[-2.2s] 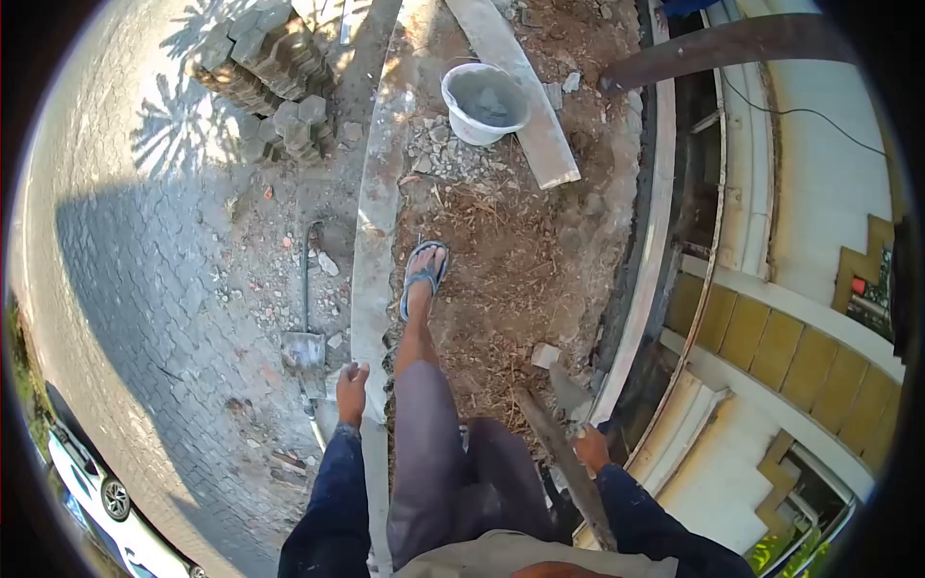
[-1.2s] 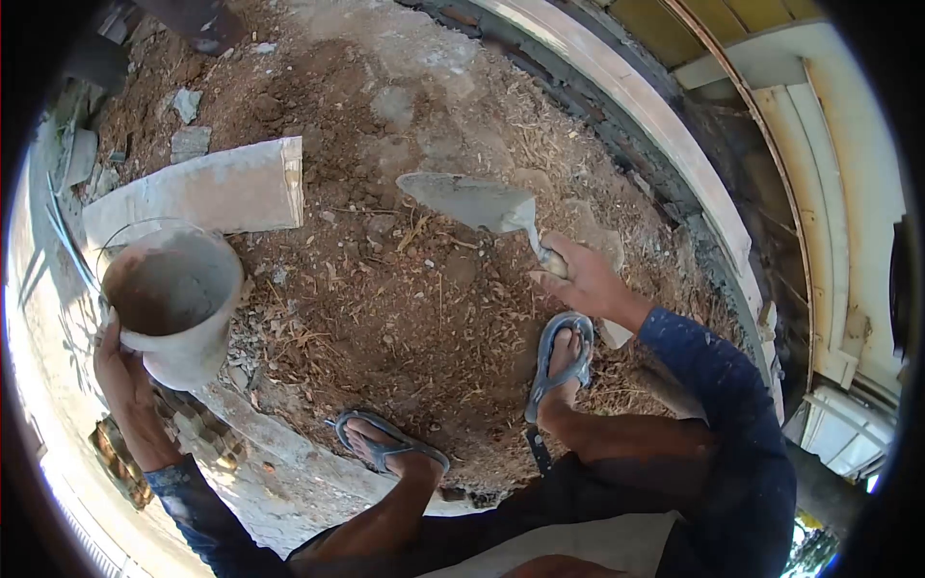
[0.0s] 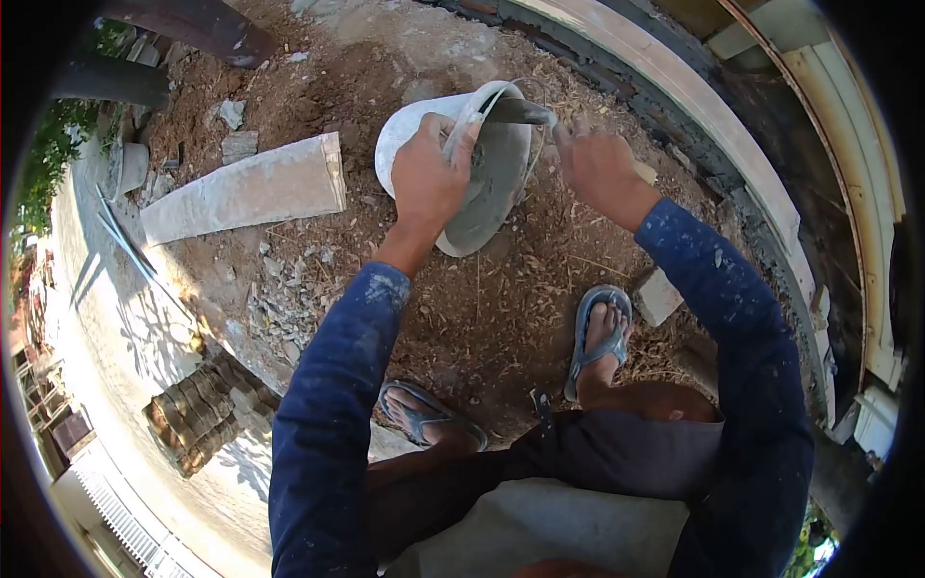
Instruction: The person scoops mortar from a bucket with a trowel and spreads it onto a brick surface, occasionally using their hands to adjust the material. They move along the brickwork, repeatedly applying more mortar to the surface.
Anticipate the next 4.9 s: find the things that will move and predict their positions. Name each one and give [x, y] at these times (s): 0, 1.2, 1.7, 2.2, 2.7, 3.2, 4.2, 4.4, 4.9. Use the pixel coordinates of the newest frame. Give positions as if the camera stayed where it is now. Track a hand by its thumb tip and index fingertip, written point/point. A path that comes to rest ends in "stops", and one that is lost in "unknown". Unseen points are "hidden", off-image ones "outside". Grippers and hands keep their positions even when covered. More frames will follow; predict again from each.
steel trowel with wooden handle: [520, 113] [584, 124] [631, 96] [635, 97] [587, 122] [598, 103] [493, 171] [539, 174] [652, 100]
white bucket, nearly empty: [462, 169] [425, 130] [424, 132] [422, 133] [422, 136] [421, 136] [466, 129] [445, 128] [440, 131]
left hand: [477, 127]/[451, 135] [324, 102]/[327, 117] [324, 104]/[327, 118] [327, 103]/[329, 118] [325, 104]/[328, 119] [329, 104]/[332, 120] [439, 68]/[414, 88] [387, 68]/[372, 91] [376, 71]/[366, 92]
right hand: [556, 153]/[566, 154] [649, 154]/[648, 162] [655, 123]/[657, 117] [659, 129]/[665, 122] [641, 146]/[644, 145] [648, 134]/[654, 133] [567, 188]/[554, 166] [619, 188]/[611, 169] [685, 136]/[686, 139]

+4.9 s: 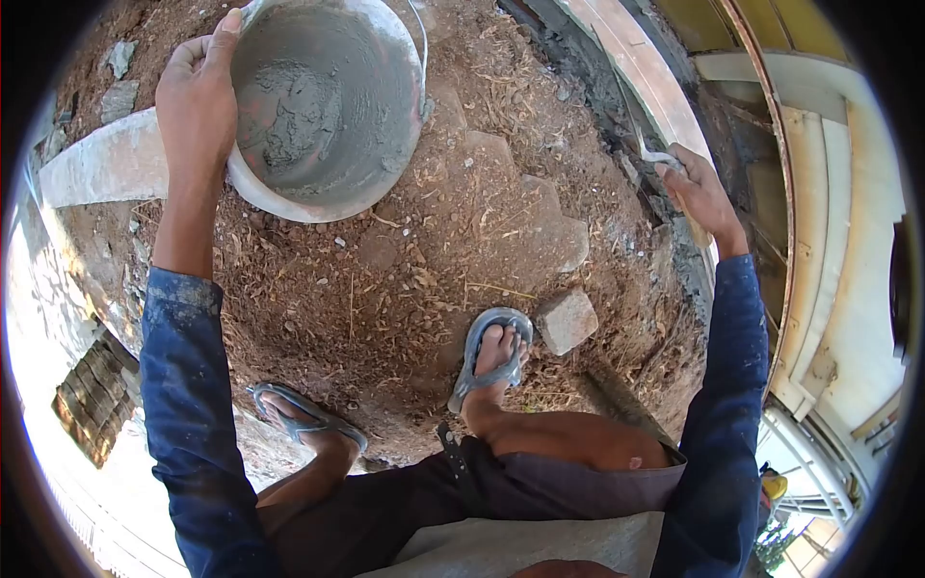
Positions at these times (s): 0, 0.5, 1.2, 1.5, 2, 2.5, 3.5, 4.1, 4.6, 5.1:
steel trowel with wooden handle: [630, 113] [405, 71] [373, 77] [368, 103] [401, 145] [424, 186] [469, 141] [364, 124] [320, 175] [336, 130]
white bucket, nearly empty: [321, 105] [349, 132] [339, 150] [346, 151] [343, 151] [325, 115] [338, 124] [351, 151] [307, 143] [328, 161]
left hand: [236, 19]/[230, 46] [325, 36]/[292, 54] [309, 68]/[278, 83] [312, 71]/[278, 87] [346, 81]/[303, 97] [246, 36]/[233, 65] [279, 42]/[258, 70] [326, 73]/[295, 86] [226, 74]/[229, 85] [278, 87]/[266, 100]
right hand: [658, 170]/[656, 173] [495, 156]/[488, 124] [417, 169]/[424, 148] [416, 182]/[420, 154] [446, 176]/[443, 162] [530, 247]/[522, 211] [563, 222]/[562, 184] [422, 199]/[415, 173] [406, 234]/[387, 195] [403, 208]/[404, 186]

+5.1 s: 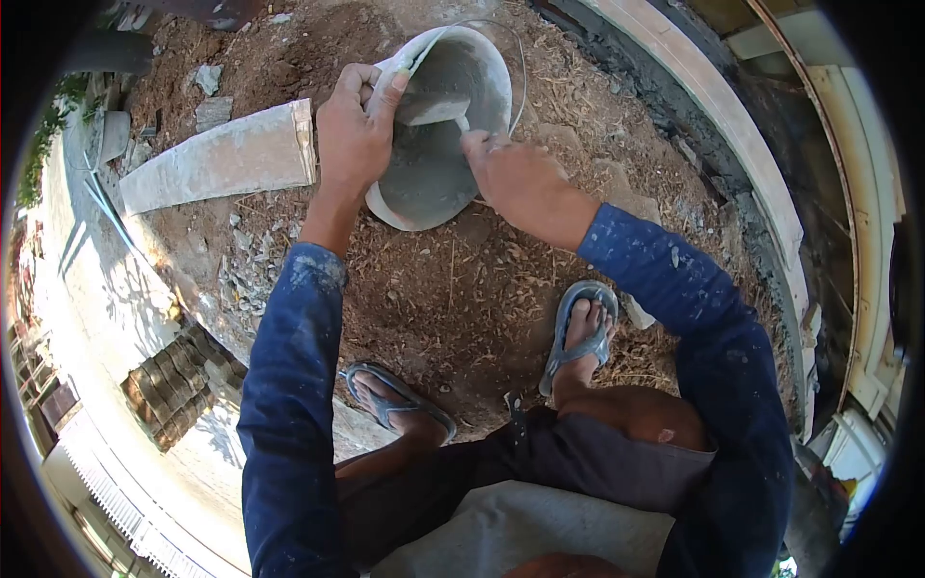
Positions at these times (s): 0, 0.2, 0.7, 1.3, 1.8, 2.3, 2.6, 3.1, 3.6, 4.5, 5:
steel trowel with wooden handle: [437, 111] [453, 129] [519, 149] [478, 167] [492, 139] [599, 39] [525, 110] [555, 248] [546, 258] [562, 242] hidden
white bucket, nearly empty: [437, 127] [445, 130] [456, 121] [452, 119] [389, 108] [407, 99] [423, 102] [411, 118] [350, 137] [78, 241] outside
left hand: [396, 71]/[382, 85] [430, 75]/[406, 89] [478, 79]/[444, 90] [474, 97]/[441, 110] [298, 75]/[304, 96] [317, 64]/[321, 85] [340, 59]/[337, 80] [336, 80]/[325, 96] [346, 89]/[324, 99] [80, 258]/[99, 247] outside
right hand: [496, 169]/[495, 154] [499, 182]/[500, 169] [576, 190]/[572, 168] [523, 180]/[507, 161] [598, 181]/[586, 148] [650, 95]/[657, 96] [601, 183]/[607, 166] [570, 322]/[582, 308] [565, 328]/[574, 313] [592, 325]/[604, 291] unknown

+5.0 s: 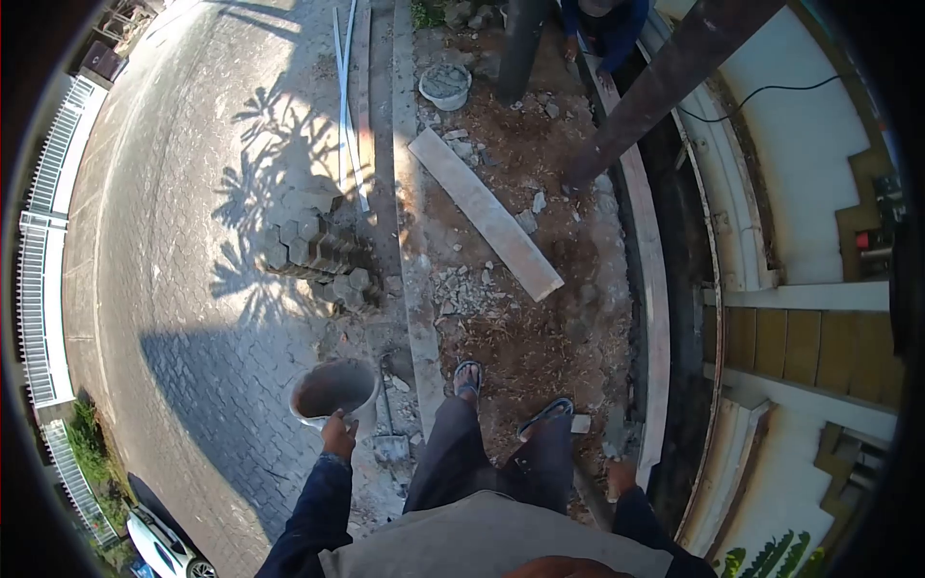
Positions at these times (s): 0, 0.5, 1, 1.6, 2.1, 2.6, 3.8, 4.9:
steel trowel with wooden handle: [616, 438] [541, 291] [499, 181] [469, 202] [437, 198] [433, 210] [414, 310] [492, 407]
white bucket, nearly empty: [334, 393] [320, 320] [342, 168] [394, 97] [459, 166] stops
white bucket full of mortar: [445, 85] [445, 85] [445, 85] [445, 85] [445, 85] [463, 89] [494, 215] [526, 274]
left hand: [341, 408]/[340, 407] [309, 338]/[317, 339] [337, 154]/[335, 166] [400, 108]/[396, 109] [432, 89]/[428, 75] [472, 75]/[465, 77] [493, 213]/[493, 202] [530, 294]/[527, 282]
right hand: [607, 461]/[614, 457] [550, 337]/[564, 328] [486, 209]/[494, 219] [438, 210]/[439, 205] [405, 195]/[414, 198] [401, 206]/[403, 210] [390, 298]/[388, 296] [473, 413]/[469, 416]

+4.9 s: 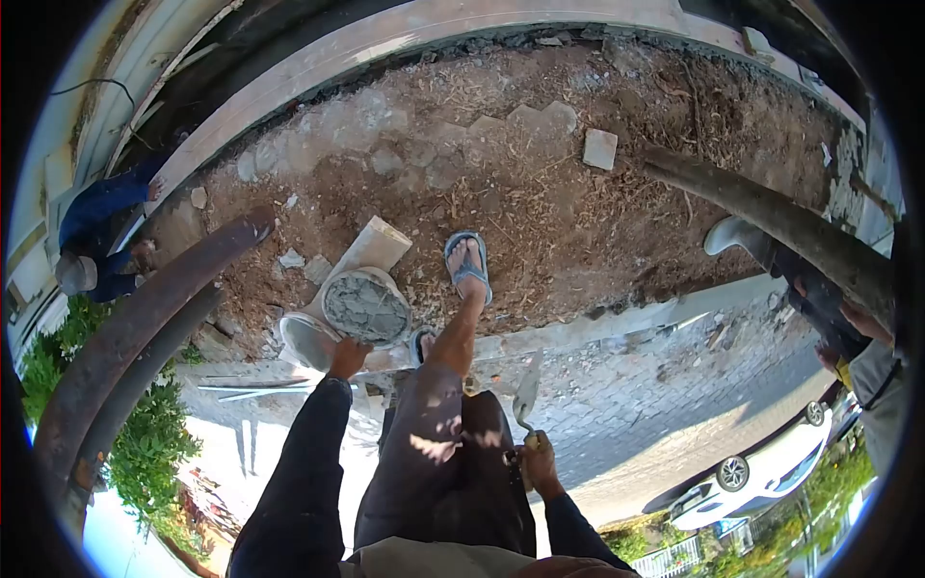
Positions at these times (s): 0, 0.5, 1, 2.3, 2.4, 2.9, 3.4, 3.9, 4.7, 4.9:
steel trowel with wooden handle: [528, 393] [600, 241] [567, 90] [391, 92] [390, 92] [390, 92] [395, 86] [443, 91] [468, 114] [460, 108]
white bucket, nearly empty: [306, 341] [306, 341] [306, 341] [407, 314] [393, 333] [403, 370] [390, 355] stops
white bucket full of mortar: [364, 306] [399, 245] [429, 145] [425, 154] [425, 154] [425, 154] [425, 154] [432, 153] [431, 163] [431, 161]
left hand: [374, 349]/[362, 349] [382, 278]/[382, 295] [427, 139]/[427, 167] [360, 324]/[366, 338] [357, 350]/[365, 358] [413, 377]/[415, 368] [355, 271]/[358, 271] [364, 157]/[382, 155] [376, 188]/[394, 186] [377, 179]/[390, 182]
right hand: [519, 446]/[525, 443] [617, 331]/[626, 314] [619, 133]/[616, 123] [428, 105]/[428, 99] [428, 105]/[428, 100] [424, 107]/[428, 99] [430, 104]/[435, 95] [497, 104]/[494, 88] [522, 109]/[508, 95] [510, 101]/[494, 90]

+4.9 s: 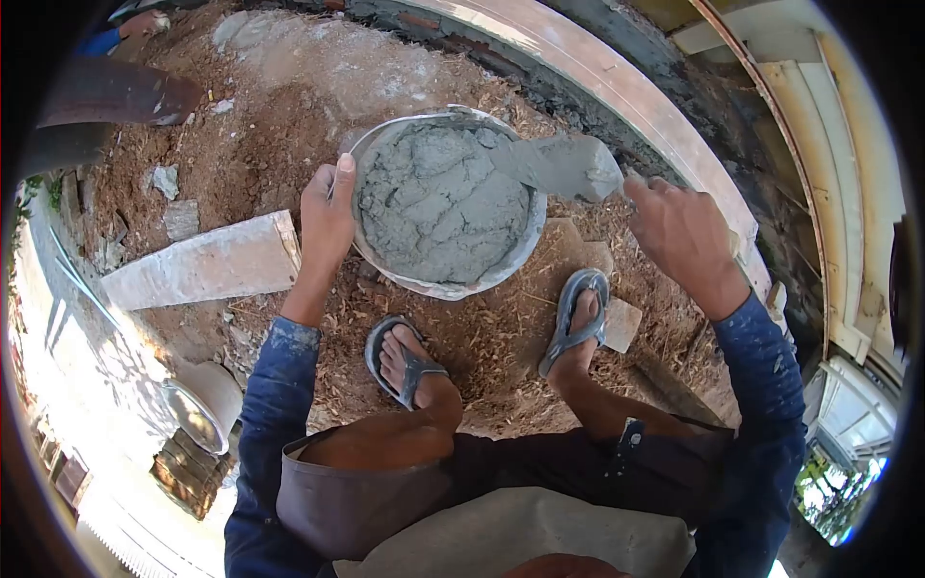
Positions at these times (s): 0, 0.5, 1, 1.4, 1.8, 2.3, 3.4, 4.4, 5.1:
steel trowel with wooden handle: [564, 166] [539, 255] [495, 173] [511, 202] [582, 170] [514, 202] [561, 234] [691, 223] [695, 218]
white bucket full of mortar: [445, 202] [465, 213] [436, 212] [442, 210] [446, 211] [458, 213] [457, 204] [454, 164] [454, 164]
left hand: [344, 159]/[355, 180] [385, 169]/[376, 192] [336, 189]/[340, 209] [353, 182]/[352, 208] [358, 182]/[355, 204] [379, 184]/[369, 203] [351, 181]/[356, 193] [622, 140]/[634, 117] [623, 141]/[632, 118]
right hand: [645, 222]/[638, 189] [587, 290]/[579, 259] [600, 203]/[591, 180] [586, 231]/[591, 212] [671, 210]/[665, 194] [610, 246]/[603, 220] [603, 271]/[606, 250] [693, 240]/[700, 246] [693, 246]/[700, 254]

